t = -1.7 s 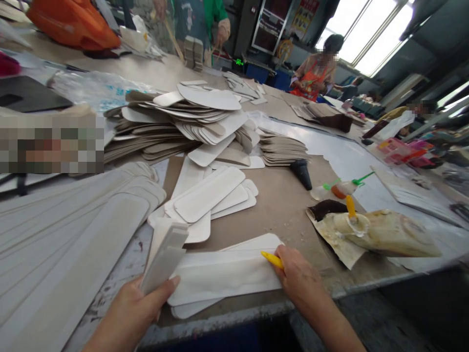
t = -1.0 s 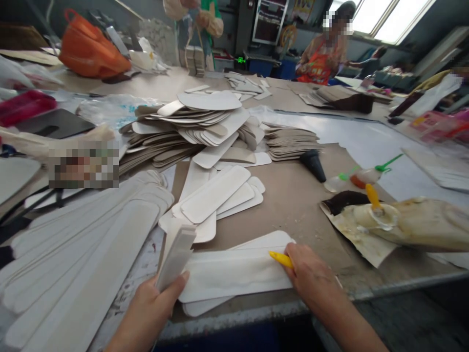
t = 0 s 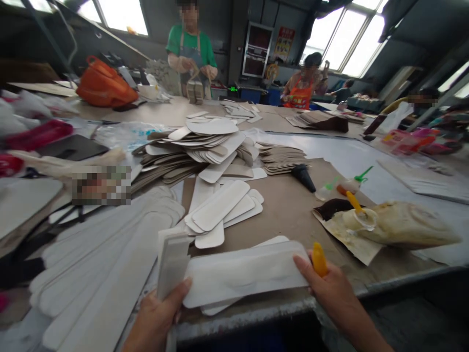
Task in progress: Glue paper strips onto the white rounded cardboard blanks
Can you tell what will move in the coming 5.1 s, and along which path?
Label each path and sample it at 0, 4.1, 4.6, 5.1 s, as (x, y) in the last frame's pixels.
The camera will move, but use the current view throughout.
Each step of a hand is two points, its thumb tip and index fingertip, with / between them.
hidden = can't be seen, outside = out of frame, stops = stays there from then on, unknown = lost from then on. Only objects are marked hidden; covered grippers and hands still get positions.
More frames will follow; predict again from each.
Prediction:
bundle of paper strips: (172, 264) hidden hidden (157, 267)
white rounded cardboard blank: (245, 273) (185, 193) stops

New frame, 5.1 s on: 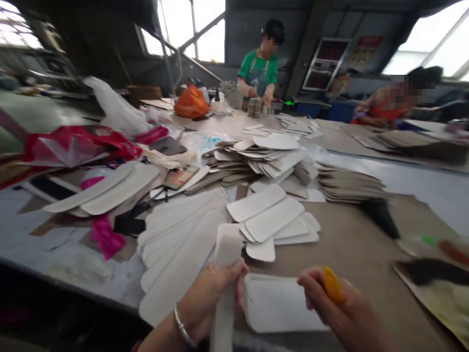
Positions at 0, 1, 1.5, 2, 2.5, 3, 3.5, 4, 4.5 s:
yellow-handled glue brush: hidden (317, 314) (377, 333) (399, 344) outside (363, 340) (321, 308) (293, 297) (361, 316)
bundle of paper strips: (227, 264) (237, 280) (236, 279) (235, 280) (234, 282) (233, 283) (233, 280) (245, 297) (227, 297)
single paper strip: hidden hidden hidden hidden hidden hidden hidden (257, 287) (310, 341)
left hand: (245, 261)/(245, 276) (254, 302)/(245, 326) (252, 301)/(241, 325) unknown

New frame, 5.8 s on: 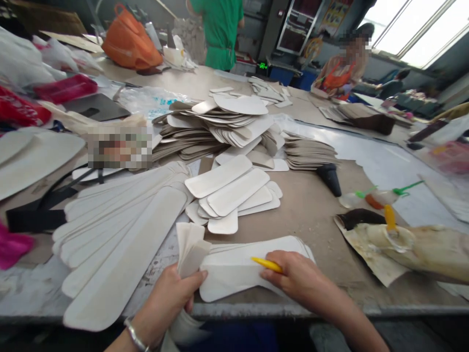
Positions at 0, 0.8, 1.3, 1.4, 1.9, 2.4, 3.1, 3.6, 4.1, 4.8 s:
yellow-handled glue brush: (270, 265) (291, 248) (289, 246) (289, 246) (304, 239) (304, 253) (319, 251) (328, 255) (326, 242) (294, 261)
bundle of paper strips: (191, 250) (195, 251) (195, 251) (196, 252) (196, 252) (187, 253) (176, 250) (176, 253) (172, 246) (192, 250)
white rounded cardboard blank: (251, 269) (251, 269) (251, 269) (251, 269) (251, 269) (251, 269) (243, 268) (247, 271) (249, 256) (240, 206)
single paper strip: (248, 269) (246, 269) (246, 268) (247, 267) (249, 268) (248, 265) (243, 268) (246, 270) (249, 256) (240, 206)
left hand: (209, 268)/(196, 293) (216, 268)/(197, 304) (219, 270)/(202, 294) (219, 269)/(203, 295) (218, 269)/(202, 294) (213, 266)/(200, 286) (201, 265)/(189, 282) (201, 265)/(190, 282) (198, 249)/(190, 264) (210, 268)/(204, 290)
right hand: (263, 268)/(268, 275) (296, 251)/(298, 254) (296, 250)/(296, 253) (295, 250)/(296, 253) (304, 245)/(310, 249) (304, 252)/(295, 244) (306, 246)/(304, 256) (302, 255)/(307, 269) (306, 234)/(310, 259) (301, 245)/(275, 248)

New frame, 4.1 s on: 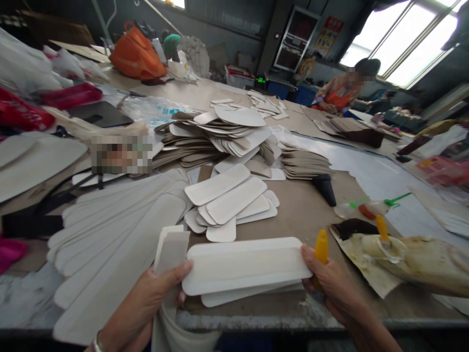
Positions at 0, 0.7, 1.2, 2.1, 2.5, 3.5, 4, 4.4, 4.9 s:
yellow-handled glue brush: (321, 251) (290, 270) (255, 279) (324, 284) (294, 302) (262, 297) (270, 298) (334, 286) (230, 277)
bundle of paper strips: (171, 254) (190, 259) (190, 260) (191, 261) (191, 260) (192, 260) (191, 260) (187, 258) (195, 273)
white rounded cardboard blank: (247, 265) (241, 214) stops
single paper strip: (247, 265) (241, 214) stops
left hand: (197, 258)/(189, 273) (207, 277)/(201, 301) (205, 281)/(200, 301) (205, 283)/(196, 305) (208, 283)/(198, 305) (200, 285)/(198, 303) (201, 285)/(198, 302) (202, 281)/(196, 304) (217, 303)/(212, 318)
right hand: (302, 243)/(306, 268) (297, 254)/(272, 257) (238, 268)/(241, 275) (303, 266)/(305, 269) (280, 288)/(277, 278) (247, 288)/(244, 287) (261, 282)/(259, 286) (313, 269)/(314, 270) (202, 285)/(211, 291)

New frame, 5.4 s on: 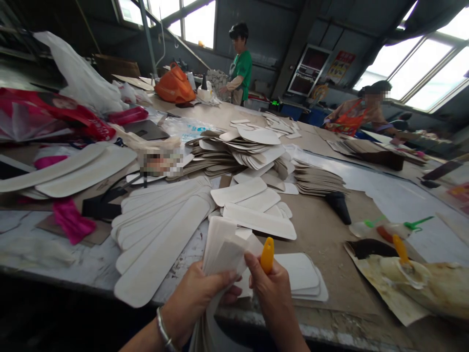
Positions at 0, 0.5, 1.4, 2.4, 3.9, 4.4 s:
yellow-handled glue brush: (267, 258) (289, 269) (245, 264) (311, 283) (305, 262) (306, 260)
bundle of paper strips: (222, 251) (229, 263) (212, 250) (217, 250) (220, 255) (220, 255)
single paper strip: (243, 254) (264, 261) (276, 293) (266, 275) stops
left hand: (243, 270)/(240, 269) (255, 285)/(250, 286) (224, 272)/(219, 288) (231, 272)/(221, 295) stops
right hand: (247, 251)/(249, 270) (271, 257)/(269, 262) (248, 275)/(250, 280) (304, 284)/(306, 293) (302, 267)/(308, 272) (303, 264)/(305, 270)

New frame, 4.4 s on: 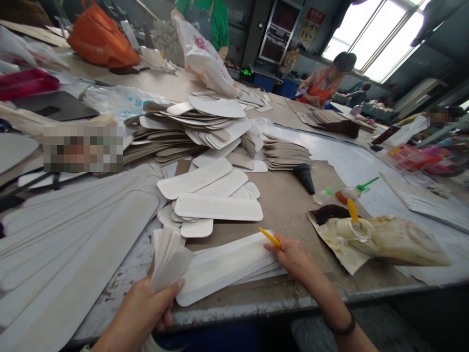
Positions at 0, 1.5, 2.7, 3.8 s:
yellow-handled glue brush: (272, 239) (285, 247) (297, 258) (296, 256)
bundle of paper strips: (169, 259) (146, 267) (140, 267) (141, 261)
white rounded cardboard blank: (226, 267) (216, 272) (214, 281) (215, 273)
single paper strip: (226, 266) (222, 270) (221, 277) (223, 272)
left hand: (187, 277)/(173, 302) (174, 277)/(159, 303) (166, 279)/(154, 299) (168, 273)/(153, 294)
right hand: (268, 243)/(271, 248) (275, 248)/(274, 249) (274, 257)/(280, 280) (271, 256)/(275, 275)

